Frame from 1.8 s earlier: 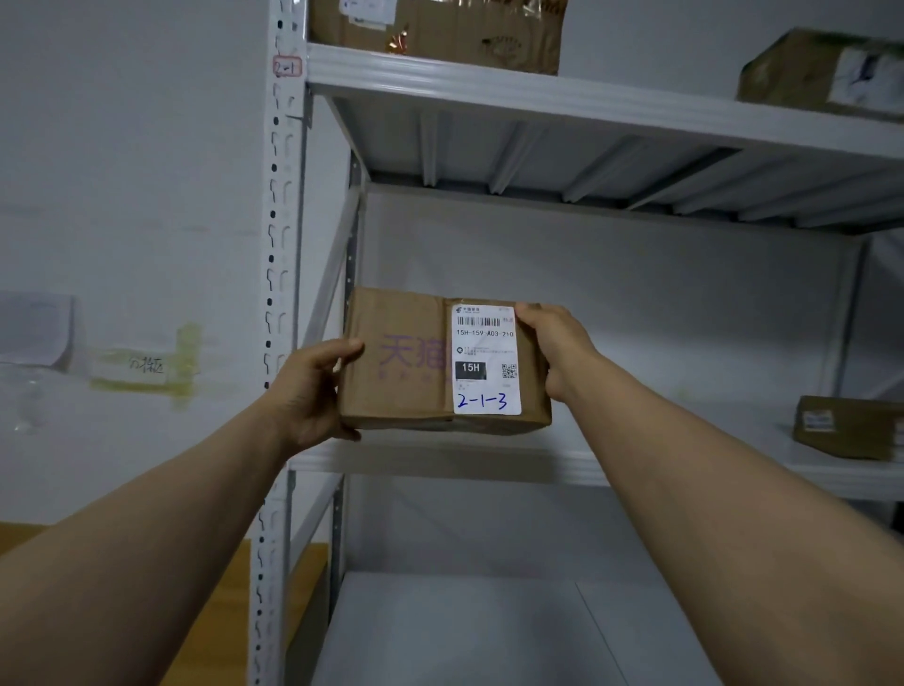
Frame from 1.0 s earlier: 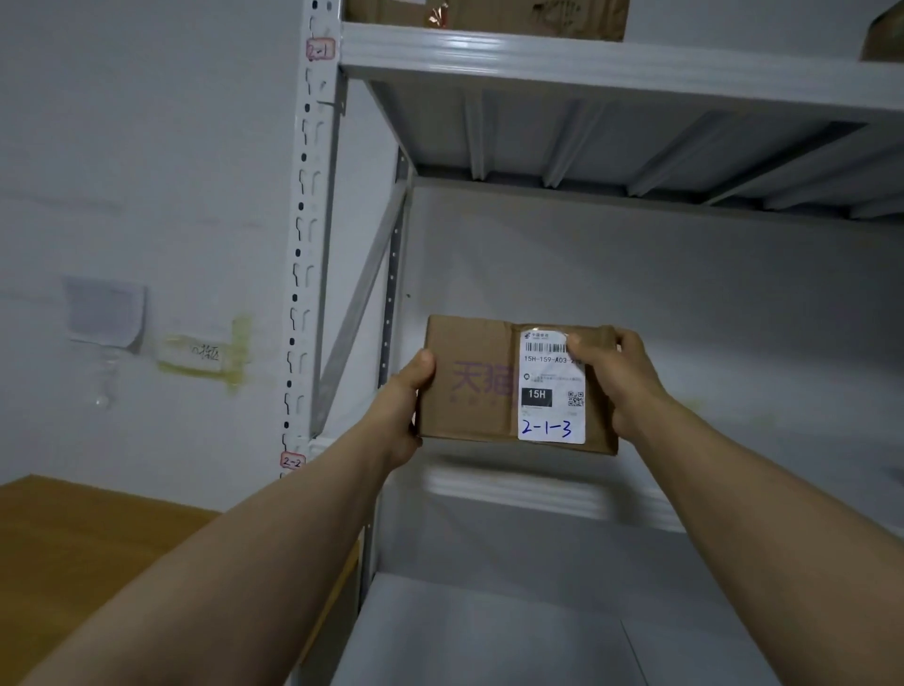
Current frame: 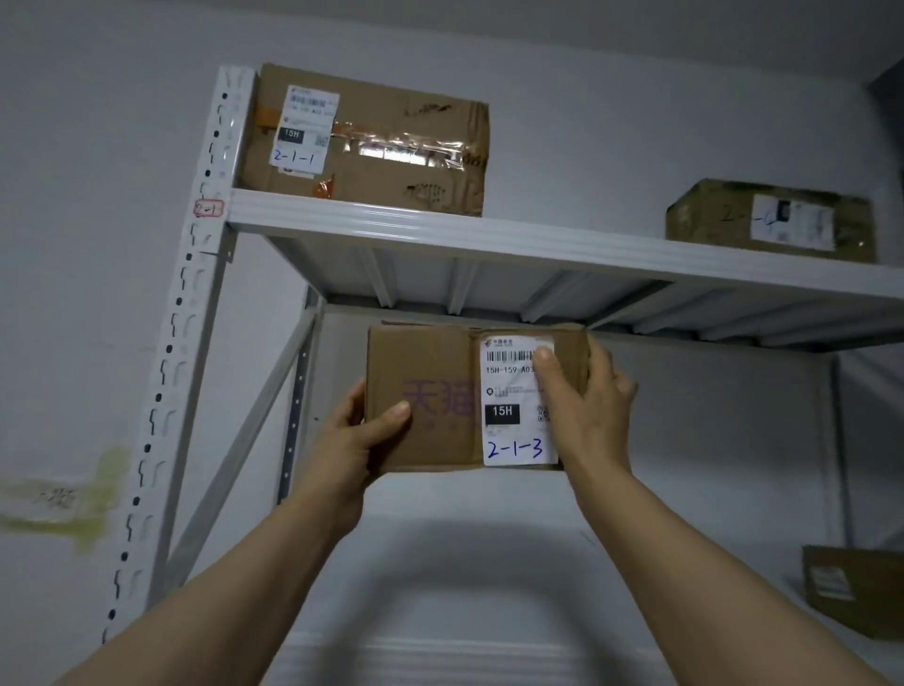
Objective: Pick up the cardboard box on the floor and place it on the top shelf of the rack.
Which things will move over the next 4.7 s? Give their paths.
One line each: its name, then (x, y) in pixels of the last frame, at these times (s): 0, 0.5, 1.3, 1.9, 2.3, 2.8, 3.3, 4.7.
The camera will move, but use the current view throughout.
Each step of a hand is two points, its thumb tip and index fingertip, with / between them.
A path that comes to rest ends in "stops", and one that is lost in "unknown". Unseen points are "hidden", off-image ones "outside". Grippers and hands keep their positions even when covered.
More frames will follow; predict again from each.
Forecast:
cardboard box with purple print, marked 2-1-3: (476, 397) (610, 258) (579, 208) (701, 122) (714, 148) (688, 201) (686, 213) (732, 244)
left hand: (410, 412)/(394, 378) (513, 287)/(472, 249) (504, 298)/(436, 232) (575, 203)/(519, 156) (609, 173)/(563, 133) (578, 214)/(574, 192) (572, 236)/(565, 223) (577, 363)/(573, 373)
right hand: (549, 348)/(572, 337) (653, 265)/(720, 224) (621, 274)/(695, 242) (709, 193)/(757, 162) (732, 198)/(745, 169) (711, 216)/(722, 194) (718, 231)/(703, 221) (614, 333)/(620, 363)

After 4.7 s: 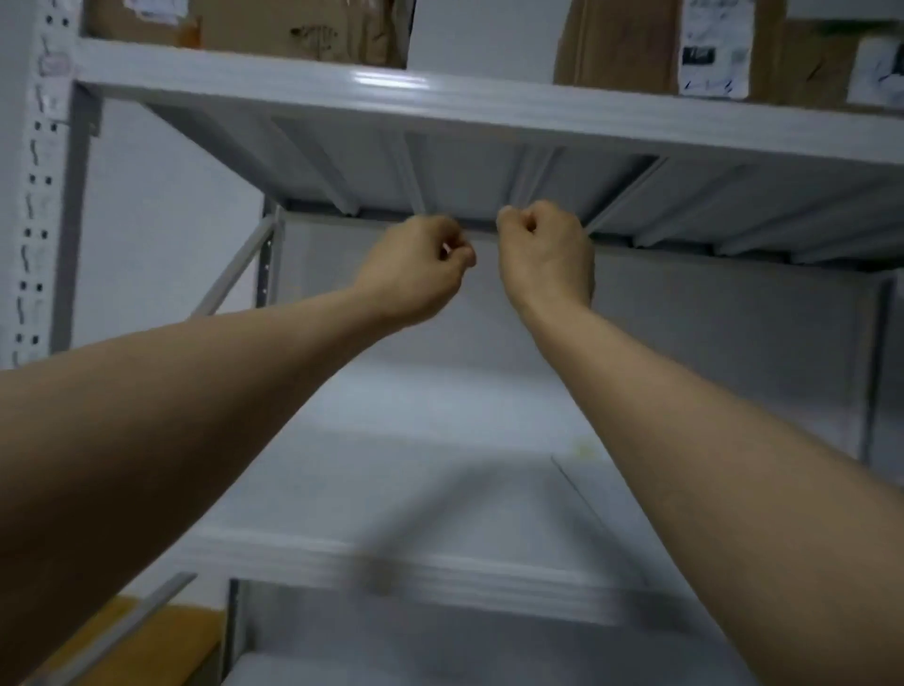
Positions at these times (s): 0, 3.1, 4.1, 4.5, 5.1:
left hand: (469, 243)/(469, 257) outside outside outside outside/(223, 543)
right hand: (519, 203)/(517, 241) outside outside outside outside/(252, 617)

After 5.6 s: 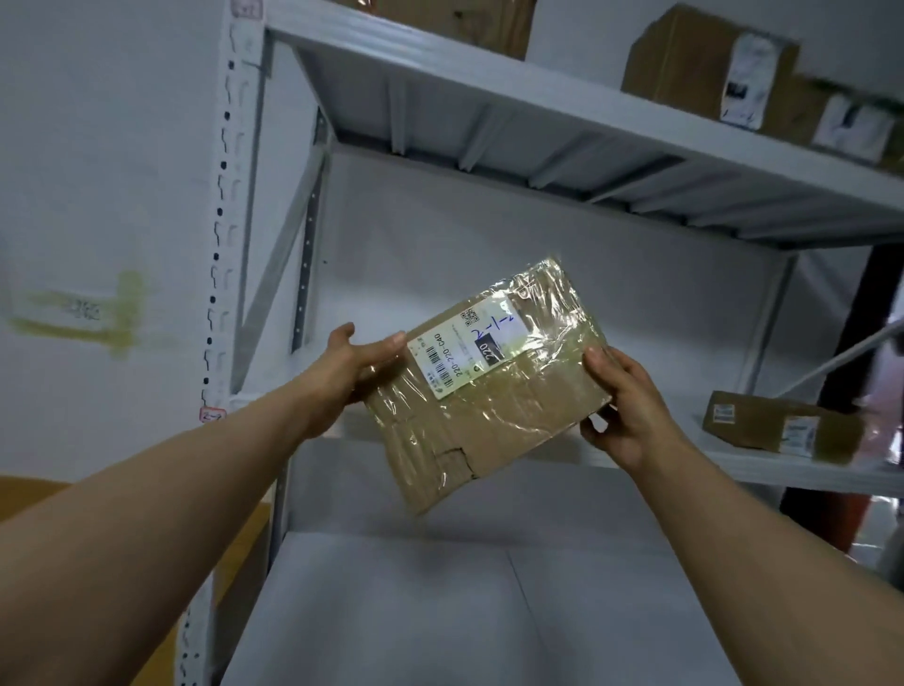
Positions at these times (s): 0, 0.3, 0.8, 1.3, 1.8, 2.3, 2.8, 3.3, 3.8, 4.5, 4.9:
cardboard box with purple print, marked 2-1-3: (710, 71) (710, 71) (710, 71) (748, 80) (733, 82) (746, 94) (764, 106) stops
yellow-taped cardboard box marked 2-1-2: (483, 382) (514, 309) (541, 130) outside outside outside outside outside (647, 21) (637, 37) (633, 38)
left hand: (407, 337)/(365, 323) (410, 273)/(370, 279) (477, 186)/(445, 158) outside outside outside (633, 19)/outside (595, 18)/(590, 33) (566, 51)/(570, 38) (560, 99)/(558, 90) (565, 109)/(555, 91)
right hand: (579, 353)/(587, 348) (632, 285)/(639, 289) (686, 149)/(645, 172) (674, 97)/(667, 84) (625, 71)/(627, 76) (642, 71)/(651, 101) (718, 47)/(703, 62) (714, 75)/(733, 67) (713, 80)/(727, 69) (708, 92)/(694, 92) (705, 93)/(686, 98)

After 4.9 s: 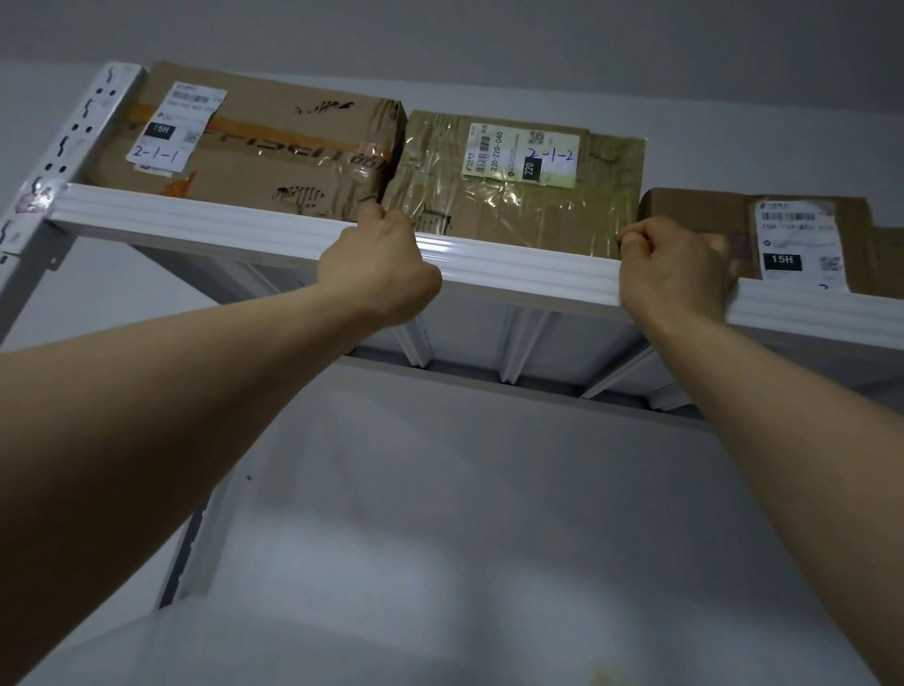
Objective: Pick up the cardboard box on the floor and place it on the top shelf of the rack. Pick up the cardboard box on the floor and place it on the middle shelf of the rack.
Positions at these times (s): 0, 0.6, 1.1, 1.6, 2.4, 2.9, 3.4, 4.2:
left hand: (409, 267)/(401, 249) (406, 329)/(419, 251) (237, 463)/(247, 482) outside unknown
right hand: (643, 230)/(621, 243) (571, 280)/(606, 242) (355, 407)/(357, 468) outside unknown

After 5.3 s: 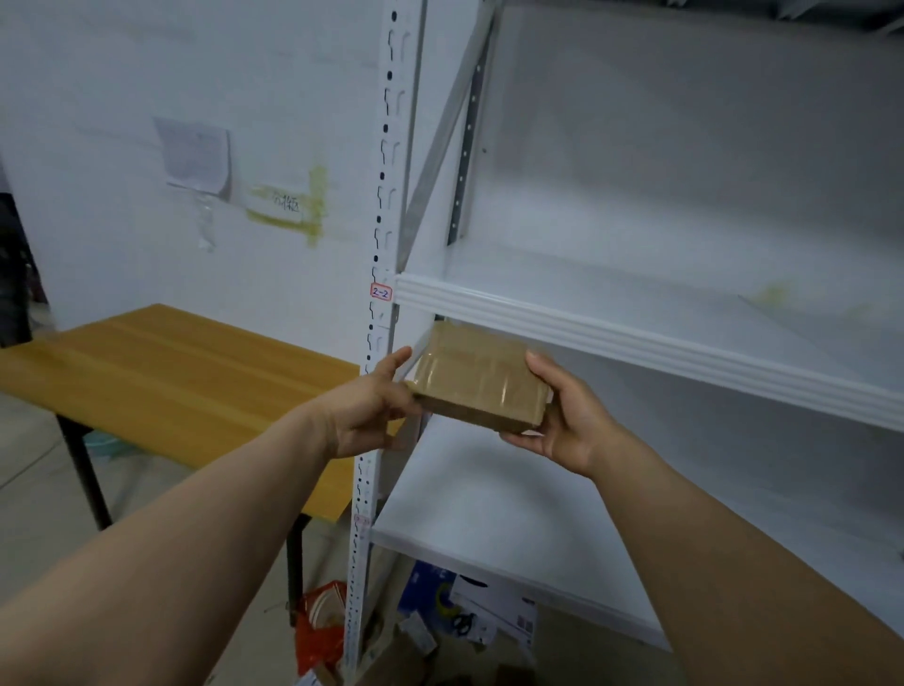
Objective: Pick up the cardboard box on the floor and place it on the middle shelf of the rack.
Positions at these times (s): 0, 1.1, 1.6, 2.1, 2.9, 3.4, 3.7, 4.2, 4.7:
small cardboard box marked 2-2-4: (480, 375) (448, 343) (487, 319) (527, 467) (671, 556) (655, 560) (657, 555) (668, 549) (668, 549)
left hand: (422, 417)/(431, 358) (397, 339)/(419, 311) (439, 325)/(457, 298) (508, 465)/(517, 429) (684, 533)/(687, 529) (673, 544)/(667, 537) (658, 539)/(656, 535) (512, 568)/(520, 573) outside
right hand: (516, 362)/(509, 369) (539, 287)/(516, 312) (535, 334)/(533, 319) (578, 491)/(577, 427) (714, 551)/(712, 541) (688, 549)/(696, 540) (705, 551)/(710, 555) (535, 576)/(527, 573) outside

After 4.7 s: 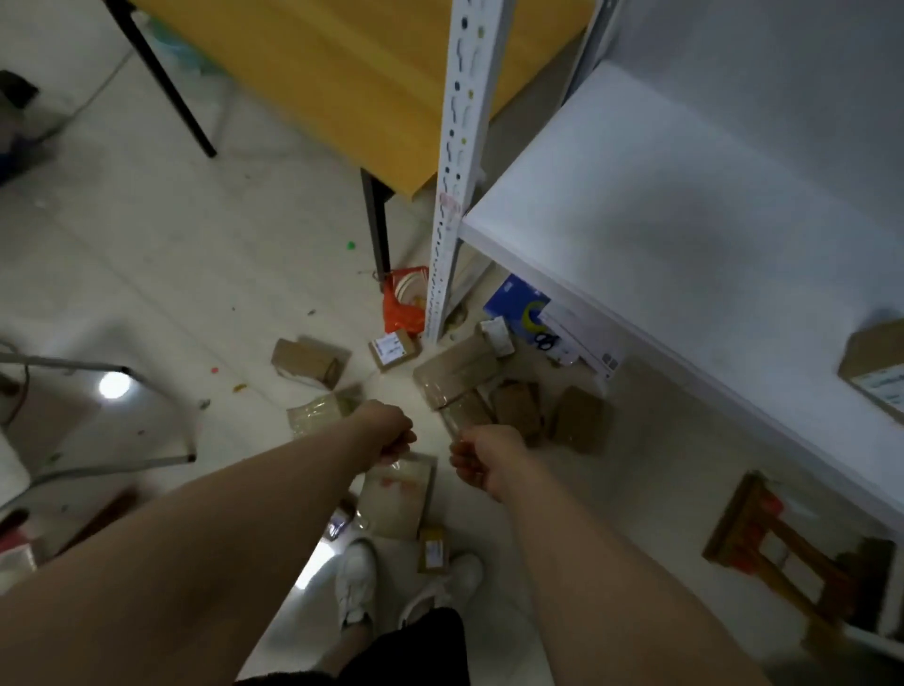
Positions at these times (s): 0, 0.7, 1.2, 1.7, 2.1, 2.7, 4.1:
flat cardboard box marked 2-2-5: (394, 495) (398, 489) (415, 469) (427, 419) (403, 254) hidden hidden
left hand: (401, 428)/(407, 434) (389, 482)/(375, 486) (387, 446)/(393, 468) (396, 418)/(391, 427) (307, 319)/(373, 264) unknown
right hand: (463, 439)/(456, 440) (421, 472)/(420, 479) (444, 437)/(444, 458) (482, 422)/(463, 412) (582, 182)/(496, 238) unknown

